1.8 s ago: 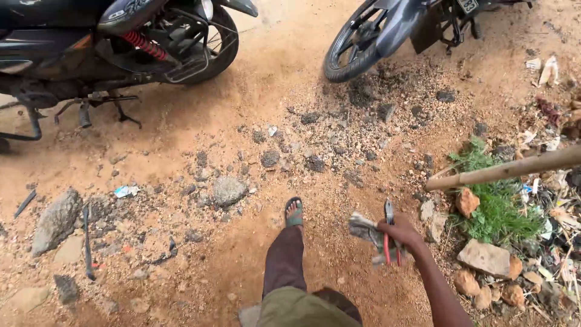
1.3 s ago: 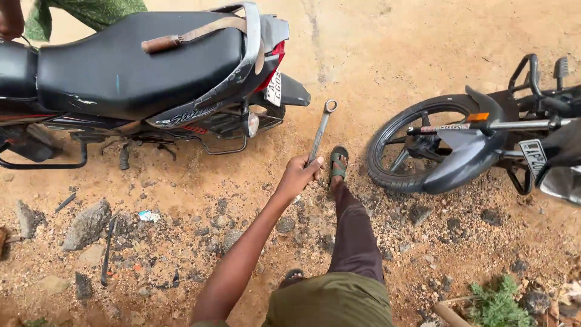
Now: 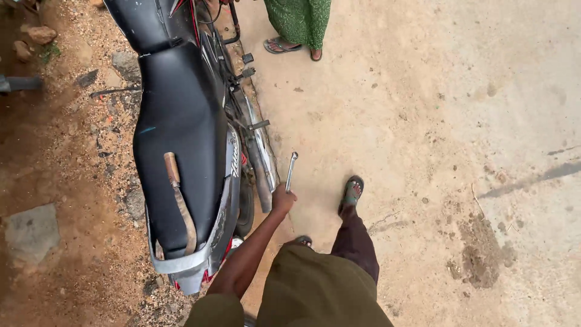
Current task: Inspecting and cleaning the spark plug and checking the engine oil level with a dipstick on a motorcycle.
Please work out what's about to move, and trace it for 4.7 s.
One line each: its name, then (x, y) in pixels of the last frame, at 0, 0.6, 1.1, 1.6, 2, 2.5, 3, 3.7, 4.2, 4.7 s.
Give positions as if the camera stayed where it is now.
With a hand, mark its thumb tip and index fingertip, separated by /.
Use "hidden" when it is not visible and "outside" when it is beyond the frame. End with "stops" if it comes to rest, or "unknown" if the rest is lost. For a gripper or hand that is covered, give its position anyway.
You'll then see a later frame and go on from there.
silver ring spanner: (290, 174) (289, 172) (267, 77) (243, 57) (235, 49) (233, 35) (235, 18) (238, 26) (232, 39) (228, 40)
red-handled pliers: hidden (447, 91) (305, 40) (271, 66) stops
dirty grey rag: hidden (437, 99) (296, 44) (270, 71) (276, 67) stops
kick-start lever with rubber grip: hidden hidden hidden (217, 61) (217, 61) (217, 61) (219, 46) (257, 75) stops
left hand: (292, 193)/(290, 189) (292, 176)/(296, 184) (272, 83)/(278, 93) (250, 61)/(255, 66) (238, 49)/(242, 51) (239, 39)/(241, 39) (235, 29)/(230, 30) (258, 63)/(254, 65) (223, 33)/(222, 37) (215, 33)/(211, 34)

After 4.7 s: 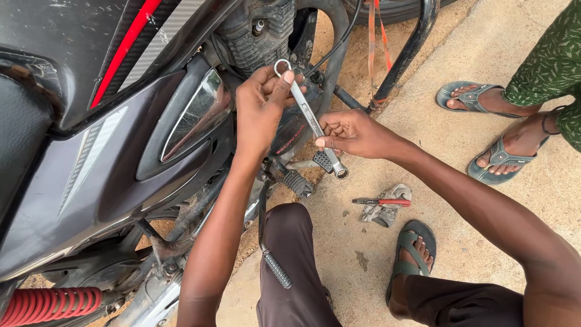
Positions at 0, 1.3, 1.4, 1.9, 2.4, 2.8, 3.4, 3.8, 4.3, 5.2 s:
silver ring spanner: (310, 118) (291, 79) (292, 79) (289, 83) (292, 81) (326, 49) (303, 61) (305, 68) (307, 49) (306, 33)
spark plug: (259, 26) (259, 26) (259, 26) (259, 26) (259, 26) (273, 25) (261, 30) (263, 22) (264, 31) (262, 28)
left hand: (288, 76)/(286, 69) (288, 74)/(290, 76) (286, 75)/(294, 78) (293, 87)/(298, 77) (301, 95)/(299, 68) (316, 98)/(311, 67) (331, 114)/(333, 86) (330, 141)/(335, 121) (288, 196)/(293, 210) (285, 195)/(289, 213)
right hand: (317, 143)/(317, 141) (295, 82)/(290, 96) (295, 83)/(293, 99) (304, 179)/(312, 171) (320, 166)/(322, 161) (371, 122)/(376, 114) (306, 67)/(310, 50) (294, 70)/(294, 65) (304, 56)/(311, 50) (300, 47)/(316, 42)

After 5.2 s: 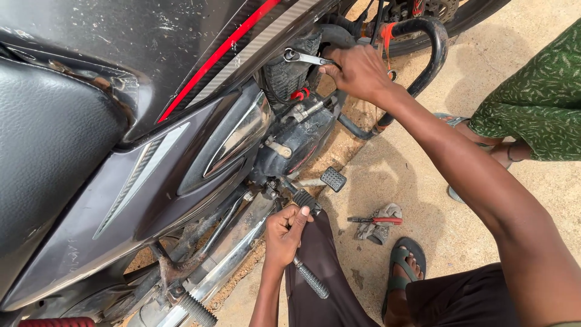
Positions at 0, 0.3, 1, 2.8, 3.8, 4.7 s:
silver ring spanner: (329, 63) (355, 123) (372, 208) stops
kick-start lever with rubber grip: (291, 254) (291, 253) (289, 249) (288, 246) (301, 242) (289, 225)
left hand: (305, 209)/(307, 226) (304, 208)/(310, 224) (299, 203)/(307, 220) (297, 194)/(304, 211) (303, 193)/(312, 208) (297, 175)/(305, 192)
right hand: (321, 74)/(333, 70) (343, 122)/(352, 131) (361, 178)/(370, 179) (313, 58)/(309, 64) (303, 65)/(297, 54) (318, 56)/(316, 60)

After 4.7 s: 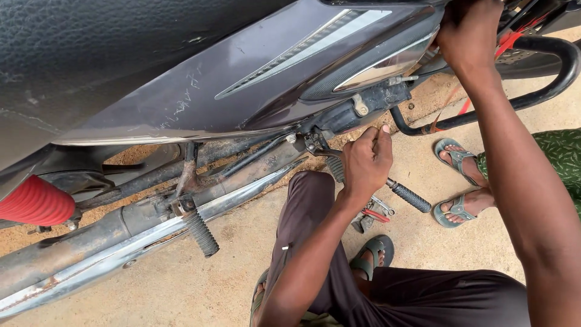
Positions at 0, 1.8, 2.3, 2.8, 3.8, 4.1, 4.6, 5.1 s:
kick-start lever with rubber grip: (374, 174) (360, 180) (363, 183) stops
left hand: (386, 129)/(380, 150) (383, 139)/(374, 162) (382, 139)/(375, 161) (381, 142)/(376, 162) stops

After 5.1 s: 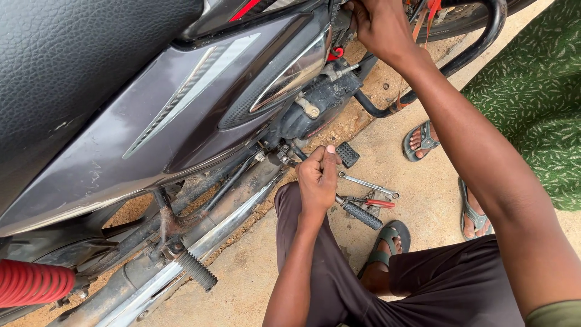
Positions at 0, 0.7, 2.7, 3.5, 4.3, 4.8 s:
spark plug: hidden (347, 4) hidden hidden hidden (402, 34)
right hand: outside/(353, 5) outside (360, 6)/(357, 11) (358, 3)/(353, 12) (358, 9)/(348, 19) (415, 38)/(411, 28)

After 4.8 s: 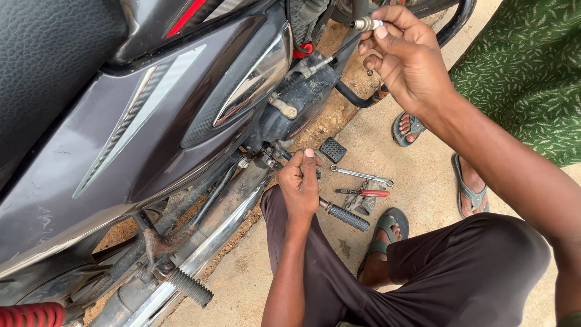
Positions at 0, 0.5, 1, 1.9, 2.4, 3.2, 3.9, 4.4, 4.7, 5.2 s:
red-handled pliers: (364, 192) (364, 192) (364, 192) (357, 190) (382, 171) (352, 89) (340, 74) (341, 75) (341, 77) (346, 80)
spark plug: (368, 25) (383, 54) (385, 70) (377, 167) (377, 167) (377, 167) (377, 167) hidden hidden hidden
kick-start lever with rubber grip: (311, 195) (311, 195) (309, 197) (294, 220) (292, 215) (289, 217) (293, 215) (292, 220) stops
left hand: (310, 150)/(320, 165) (309, 150)/(319, 165) (307, 151)/(319, 167) (297, 164)/(307, 179) (301, 164)/(309, 180) (299, 166)/(306, 183) (300, 166)/(303, 187) (380, 198)/(356, 167) (328, 122)/(344, 111) (348, 89)/(355, 80)
right hand: (379, 29)/(374, 18) (398, 58)/(392, 47) (410, 61)/(397, 64) (368, 193)/(364, 183) (386, 181)/(385, 171) (345, 86)/(352, 91) (355, 94)/(350, 69) (349, 91)/(349, 83) (342, 94)/(347, 80) (346, 90)/(347, 81)

